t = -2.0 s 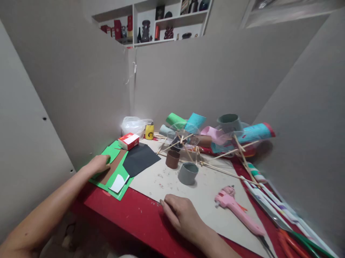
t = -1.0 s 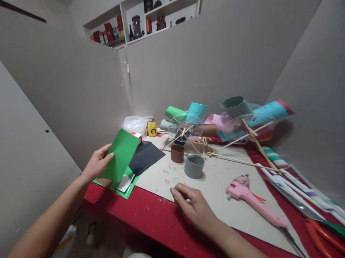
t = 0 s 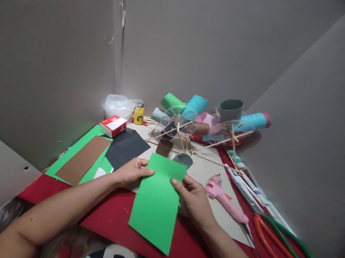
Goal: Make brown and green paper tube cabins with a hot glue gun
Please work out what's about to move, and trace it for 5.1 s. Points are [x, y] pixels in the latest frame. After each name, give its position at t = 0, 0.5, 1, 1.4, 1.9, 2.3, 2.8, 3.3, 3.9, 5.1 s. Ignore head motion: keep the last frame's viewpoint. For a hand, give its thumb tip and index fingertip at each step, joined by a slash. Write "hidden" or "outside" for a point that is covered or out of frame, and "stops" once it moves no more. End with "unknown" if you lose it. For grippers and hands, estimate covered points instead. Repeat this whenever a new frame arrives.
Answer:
small green paper sheet: [158, 200] [160, 186] [162, 178] [163, 170] [165, 181] [166, 187] [159, 173] [163, 186] [162, 185] [178, 184]
left hand: [158, 173]/[161, 173] [154, 170]/[158, 168] [153, 168]/[155, 166] [152, 164]/[152, 166] [152, 182]/[169, 169] [154, 187]/[170, 179] [155, 179]/[155, 187] [161, 197]/[166, 195] [158, 192]/[158, 197] [154, 171]/[157, 182]
right hand: [173, 180]/[167, 171] [186, 178]/[192, 159] [171, 201]/[167, 188] [178, 186]/[177, 199] [174, 182]/[169, 181] [177, 184]/[172, 186] [189, 176]/[186, 164] [170, 189]/[168, 185] [172, 189]/[167, 190] unknown

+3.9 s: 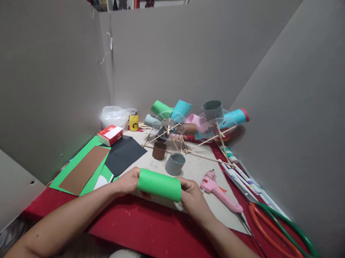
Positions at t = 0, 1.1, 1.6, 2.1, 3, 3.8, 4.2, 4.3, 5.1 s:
small green paper sheet: [160, 185] [175, 181] [176, 185] [175, 187] [153, 191] [151, 204] [152, 207] stops
short gray paper tube: [175, 163] [175, 163] [175, 163] [175, 163] [175, 163] [175, 163] [175, 163] [175, 163] [164, 163]
left hand: [154, 190]/[155, 195] [148, 171]/[153, 182] [150, 180]/[153, 183] [151, 185]/[157, 186] [143, 160]/[140, 162] [150, 172]/[149, 173] [147, 171]/[147, 162] [146, 172]/[148, 162] [146, 178]/[150, 166]

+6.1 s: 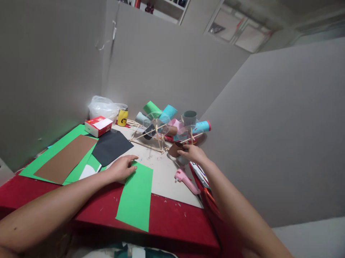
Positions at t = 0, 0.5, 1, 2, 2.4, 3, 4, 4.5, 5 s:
small green paper sheet: [137, 193] [137, 193] [137, 193] [138, 196] [140, 180] [141, 178] [142, 176] [138, 154] [140, 166]
short gray paper tube: [182, 159] [182, 159] [184, 160] [189, 155] stops
left hand: [135, 168]/[139, 158] [136, 168]/[139, 159] [136, 167]/[139, 159] [132, 169]/[139, 160] [132, 159]/[136, 148] [140, 161]/[139, 158] [140, 159]/[138, 157] [130, 152]/[123, 141] [133, 150]/[133, 149]
right hand: [178, 151]/[180, 149] [180, 153]/[180, 148] [180, 155]/[180, 154] [173, 162]/[170, 155] [148, 162]/[150, 152] [148, 160]/[147, 157] [158, 154]/[156, 152] [142, 177]/[141, 162] [158, 175]/[151, 174]

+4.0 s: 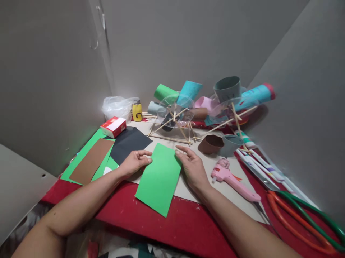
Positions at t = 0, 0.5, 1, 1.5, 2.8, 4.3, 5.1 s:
small green paper sheet: [161, 178] [152, 154] [156, 167] [161, 173] [158, 177] [161, 175] [163, 176]
left hand: [154, 160]/[153, 155] [142, 153]/[135, 141] [143, 151]/[142, 149] [163, 188]/[161, 189] [162, 186]/[158, 193] [150, 179]/[147, 185] [143, 177]/[141, 183]
right hand: [177, 151]/[176, 147] [158, 180]/[153, 164] [180, 177]/[170, 176] [187, 185]/[175, 179] [183, 186]/[178, 189] [179, 182]/[182, 190] [179, 183]/[179, 188]

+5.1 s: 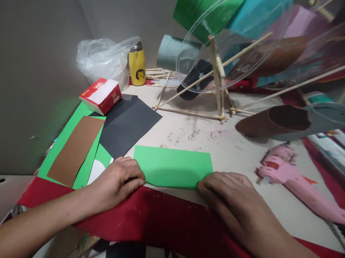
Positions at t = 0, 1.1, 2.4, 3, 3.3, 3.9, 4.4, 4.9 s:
small green paper sheet: [172, 168] [173, 167] [169, 169] [169, 173] [169, 175] [183, 173] stops
left hand: [144, 179]/[142, 187] [139, 174]/[135, 181] [195, 250]/[197, 196] [197, 257]/[191, 195] [187, 250]/[186, 196] [142, 182]/[139, 187] [183, 241]/[178, 192] [173, 238]/[164, 185]
right hand: [202, 189]/[202, 195] [205, 183]/[204, 189] [226, 184]/[218, 182] [200, 221]/[181, 195] [201, 222]/[182, 194] [211, 211]/[182, 186] [196, 210]/[176, 186] [201, 205]/[186, 185]

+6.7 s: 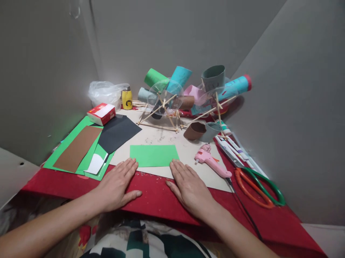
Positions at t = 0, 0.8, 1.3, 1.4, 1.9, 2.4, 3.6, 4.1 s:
left hand: [141, 194]/[139, 165] [159, 199]/[155, 167] [142, 192]/[140, 164] [141, 193]/[139, 164] [129, 158]/[130, 149] [145, 150]/[146, 140] [149, 162]/[154, 162] [144, 142]/[143, 148]
right hand: [169, 180]/[170, 164] [162, 181]/[160, 164] [171, 178]/[174, 162] [170, 178]/[174, 163] [169, 173]/[171, 159] [160, 169]/[156, 161] [167, 162]/[161, 163] [182, 152]/[181, 155]

